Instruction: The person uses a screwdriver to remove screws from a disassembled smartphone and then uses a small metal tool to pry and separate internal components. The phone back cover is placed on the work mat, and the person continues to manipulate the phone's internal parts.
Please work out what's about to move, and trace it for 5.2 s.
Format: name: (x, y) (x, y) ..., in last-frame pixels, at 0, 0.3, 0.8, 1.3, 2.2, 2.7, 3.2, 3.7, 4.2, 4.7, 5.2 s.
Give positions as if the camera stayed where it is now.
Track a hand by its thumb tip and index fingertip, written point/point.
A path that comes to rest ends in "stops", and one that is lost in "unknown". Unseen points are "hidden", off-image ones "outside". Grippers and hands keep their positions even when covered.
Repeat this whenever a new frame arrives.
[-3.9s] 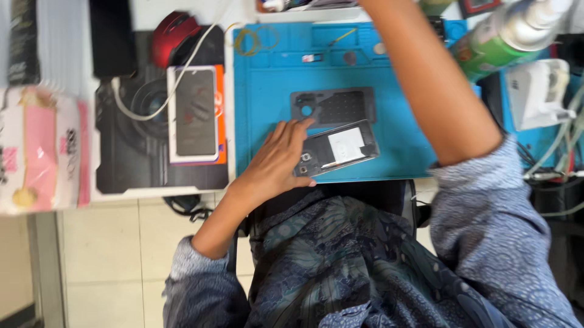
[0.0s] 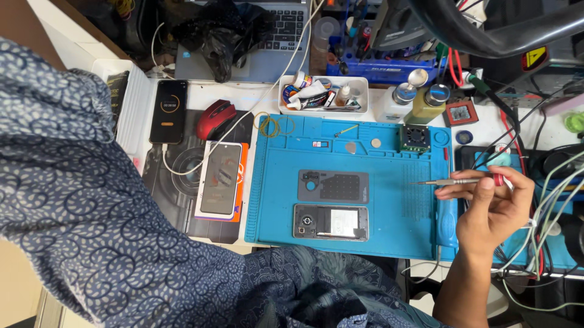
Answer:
precision screwdriver with red cap: (461, 181) (450, 178) (415, 183) (394, 180) (380, 181) (373, 178) (367, 176) (376, 184) stops
opened smartphone with exposed battery: (330, 222) (330, 222) (330, 222) (330, 222) (335, 199) (334, 192) (334, 187) (335, 190) (335, 193) stops
right hand: (486, 179)/(492, 172) (474, 175)/(482, 167) (432, 176)/(438, 162) (400, 173)/(401, 166) (381, 173)/(384, 159) (367, 182)/(361, 168) (368, 188)/(370, 171) (387, 185)/(380, 177) (371, 188)/(382, 173) (390, 182)/(383, 168) (381, 185)/(380, 179)

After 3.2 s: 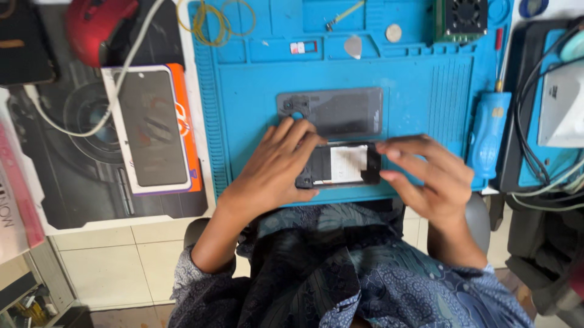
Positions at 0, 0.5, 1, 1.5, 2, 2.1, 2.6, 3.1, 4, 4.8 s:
precision screwdriver with red cap: (385, 150) (397, 159) (397, 159) (400, 158) (396, 162) (399, 164) (394, 172) (393, 163) (397, 151) (400, 149)
left hand: (313, 195)/(318, 144) (314, 197)/(318, 144) (313, 194)/(317, 144) (315, 195)/(317, 144) (319, 200)/(323, 143) (321, 200)/(328, 137) (331, 135)/(327, 123) (340, 144)/(341, 136) (341, 187)/(344, 138) (320, 204)/(318, 146)
right hand: (385, 165)/(394, 149) (411, 157)/(407, 154) (388, 164)/(411, 150) (417, 153)/(416, 144) (403, 157)/(407, 158) (417, 156)/(410, 157) (391, 173)/(407, 171) (413, 164)/(411, 158) (404, 141)/(410, 126) (401, 151)/(408, 134)

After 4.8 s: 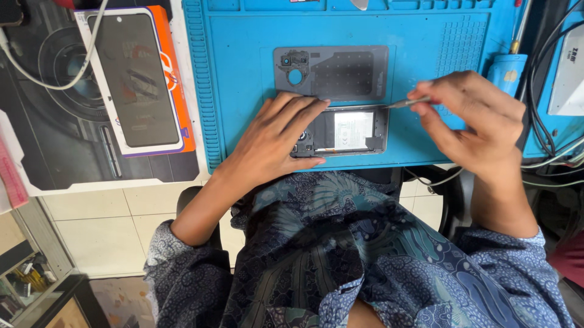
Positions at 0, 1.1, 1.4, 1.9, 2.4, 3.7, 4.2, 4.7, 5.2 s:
precision screwdriver with red cap: (411, 102) (417, 109) (419, 105) (419, 102) (422, 97) (411, 115) (419, 107) (422, 101) (418, 106)
left hand: (321, 165)/(321, 101) (323, 165)/(325, 112) (324, 166)/(325, 112) (336, 167)/(328, 109) (374, 128)/(372, 101) (327, 104)/(347, 68) (328, 108)/(340, 80) (334, 124)/(334, 109) (334, 123)/(333, 110)
right hand: (412, 104)/(422, 83) (421, 106)/(429, 91) (425, 102)/(431, 83) (421, 101)/(436, 75) (420, 98)/(448, 63) (405, 121)/(425, 101) (429, 108)/(435, 79) (434, 98)/(443, 71) (435, 99)/(429, 87)

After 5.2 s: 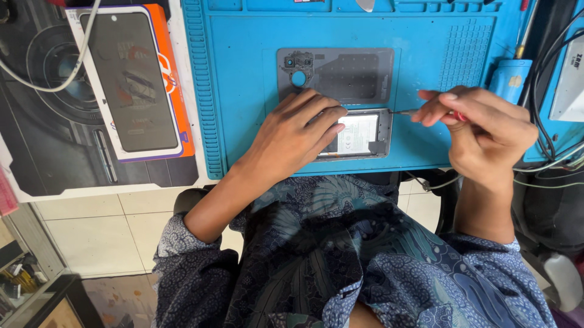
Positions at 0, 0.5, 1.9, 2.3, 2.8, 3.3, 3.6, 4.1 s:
precision screwdriver with red cap: (427, 114) (421, 117) (429, 110) (431, 113) (431, 114) (432, 109) (440, 107) (440, 112)
left hand: (340, 129)/(338, 116) (341, 129)/(339, 117) (341, 128)/(341, 115) (342, 128)/(342, 116) (342, 129)/(342, 115) (351, 126)/(347, 110) (374, 130)/(371, 115) (344, 118)/(366, 102)
right hand: (445, 107)/(440, 96) (441, 109)/(440, 104) (439, 100)/(449, 90) (434, 107)/(452, 85) (433, 114)/(454, 91) (434, 104)/(453, 81) (429, 109)/(474, 74) (436, 112)/(479, 81)

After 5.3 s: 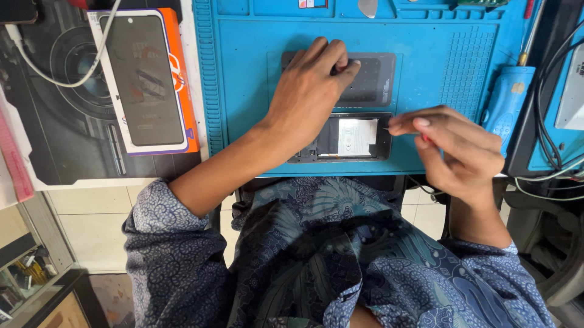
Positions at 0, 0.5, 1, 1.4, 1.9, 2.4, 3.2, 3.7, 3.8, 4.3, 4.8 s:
precision screwdriver with red cap: (406, 130) (409, 132) (411, 132) (410, 132) (413, 133) (411, 131) (412, 133) (423, 132) (428, 132) (439, 126) (432, 127)
left hand: (337, 86)/(353, 64) (361, 122)/(367, 97) (361, 142)/(382, 114) (355, 141)/(382, 114) (360, 142)/(384, 116) (359, 141)/(384, 116) (363, 140)/(381, 120) (366, 141)/(379, 126) (363, 141)/(378, 124) (327, 84)/(339, 72) (327, 79)/(335, 70)
right hand: (413, 134)/(417, 121) (417, 125)/(429, 113) (415, 131)/(430, 113) (413, 128)/(429, 111) (415, 131)/(427, 113) (417, 125)/(431, 115) (413, 129)/(429, 115) (426, 132)/(448, 112) (433, 131)/(458, 108) (439, 122)/(465, 104) (427, 122)/(448, 103)

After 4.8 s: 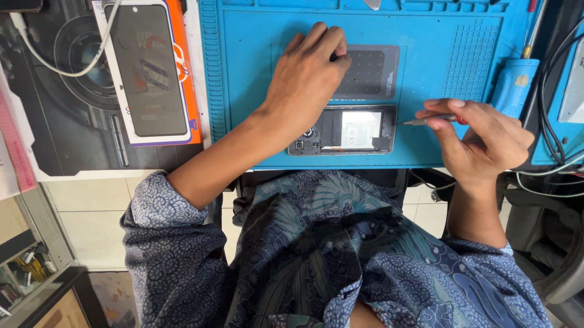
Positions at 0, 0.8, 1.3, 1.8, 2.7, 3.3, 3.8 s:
precision screwdriver with red cap: (435, 119) (418, 130) (417, 126) (419, 125) (430, 121) stops
left hand: (330, 73)/(339, 64) (337, 68)/(349, 57) (345, 77)/(348, 67) (370, 110)/(370, 93) (369, 139)/(383, 111) (369, 132)/(384, 113) (372, 131)/(381, 121)
right hand: (431, 114)/(452, 95) (415, 127)/(422, 120) (406, 134)/(421, 116) (419, 131)/(427, 115) (429, 118)/(447, 97) (432, 115)/(449, 94) (437, 108)/(450, 93)

